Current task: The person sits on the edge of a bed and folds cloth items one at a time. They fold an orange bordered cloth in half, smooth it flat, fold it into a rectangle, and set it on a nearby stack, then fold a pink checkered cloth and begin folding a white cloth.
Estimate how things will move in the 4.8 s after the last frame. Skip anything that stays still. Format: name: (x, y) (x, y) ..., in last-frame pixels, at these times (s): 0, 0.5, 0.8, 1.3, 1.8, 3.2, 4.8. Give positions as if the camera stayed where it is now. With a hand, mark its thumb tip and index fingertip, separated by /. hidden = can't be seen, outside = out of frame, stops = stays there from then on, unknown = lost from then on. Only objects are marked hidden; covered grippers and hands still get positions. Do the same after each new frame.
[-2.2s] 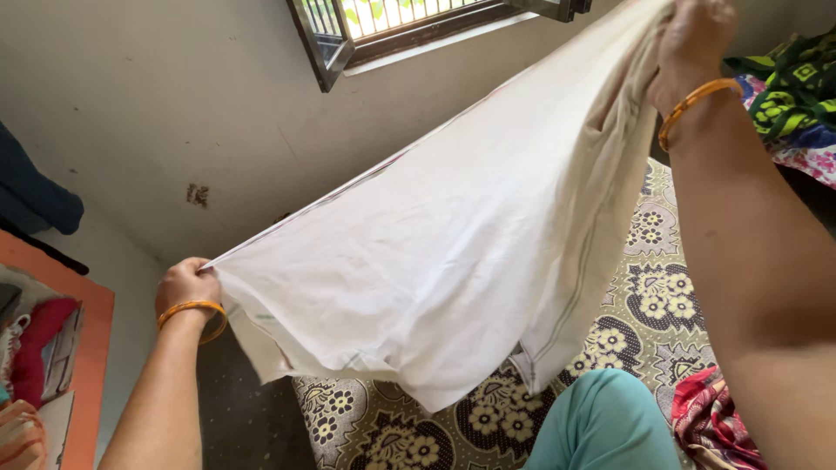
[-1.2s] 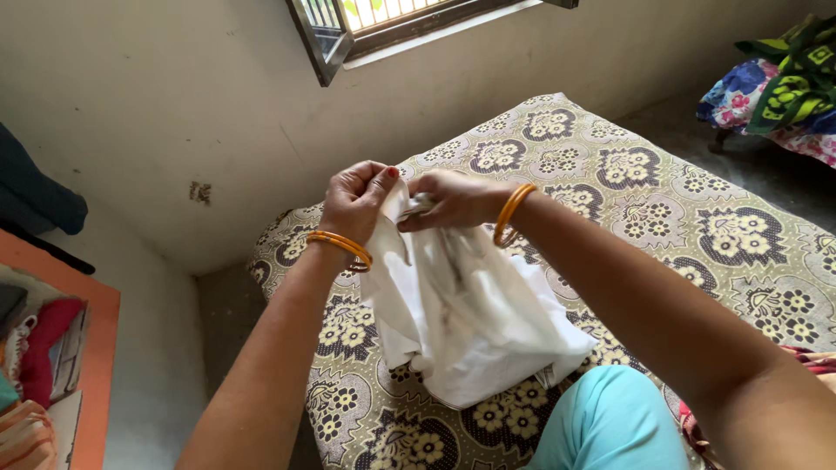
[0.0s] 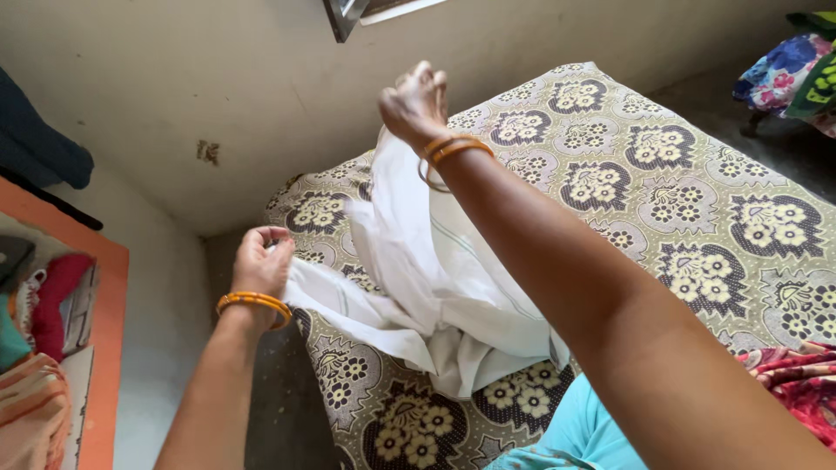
white cloth with striped border: (431, 281) (450, 317) (455, 318) (455, 313) (453, 319) (458, 301) (428, 193)
left hand: (293, 237)/(290, 233) (394, 252)/(398, 231) (410, 245)/(414, 235) (412, 244)/(411, 243) (413, 251)/(409, 248) (400, 218)/(399, 224) (311, 132)/(314, 147)
right hand: (398, 94)/(413, 81) (398, 217)/(403, 213) (415, 225)/(420, 228) (427, 222)/(422, 218) (424, 242)/(414, 231) (420, 182)/(417, 185) unknown

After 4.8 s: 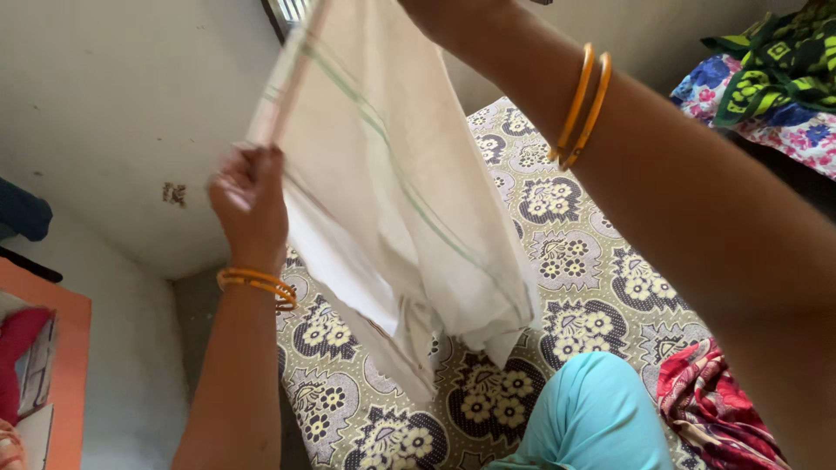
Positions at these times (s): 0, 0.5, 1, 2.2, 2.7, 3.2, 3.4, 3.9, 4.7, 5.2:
white cloth with striped border: (392, 202) (424, 230) (431, 220) (435, 267) (421, 204) (438, 193) (435, 197) (382, 208) (384, 198) (422, 245)
left hand: (277, 151)/(281, 164) (382, 235)/(366, 238) (353, 213)/(353, 216) (361, 225)/(362, 228) (287, 243)/(289, 244) (247, 273)/(257, 266) (207, 239)/(214, 223) (102, 132)/(115, 120) (117, 186)/(111, 177) (170, 223)/(172, 236)

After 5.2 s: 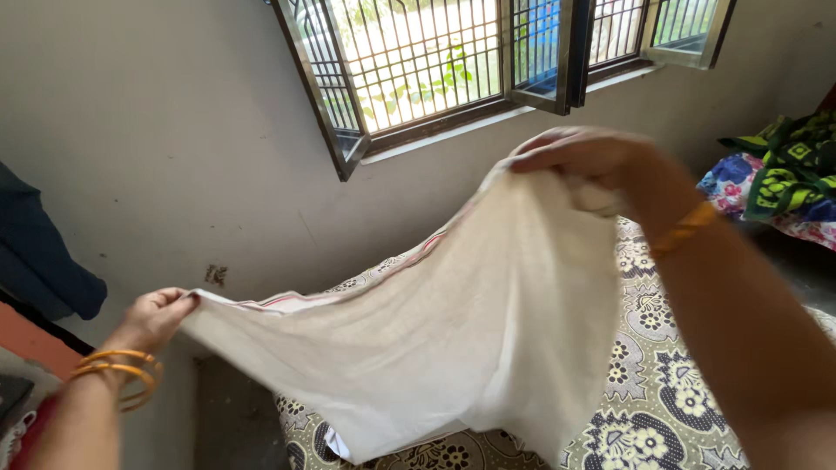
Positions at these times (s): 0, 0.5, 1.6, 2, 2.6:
white cloth with striped border: (444, 333) (429, 361) (425, 365) (409, 298) (365, 246)
left hand: (197, 296)/(196, 309) (303, 265)/(295, 266) (359, 229)/(372, 227) (347, 270)/(341, 260) (182, 151)/(180, 142)
right hand: (521, 165)/(517, 169) (432, 227)/(443, 208) (363, 225)/(356, 224) (374, 85)/(361, 85) (501, 38)/(510, 15)

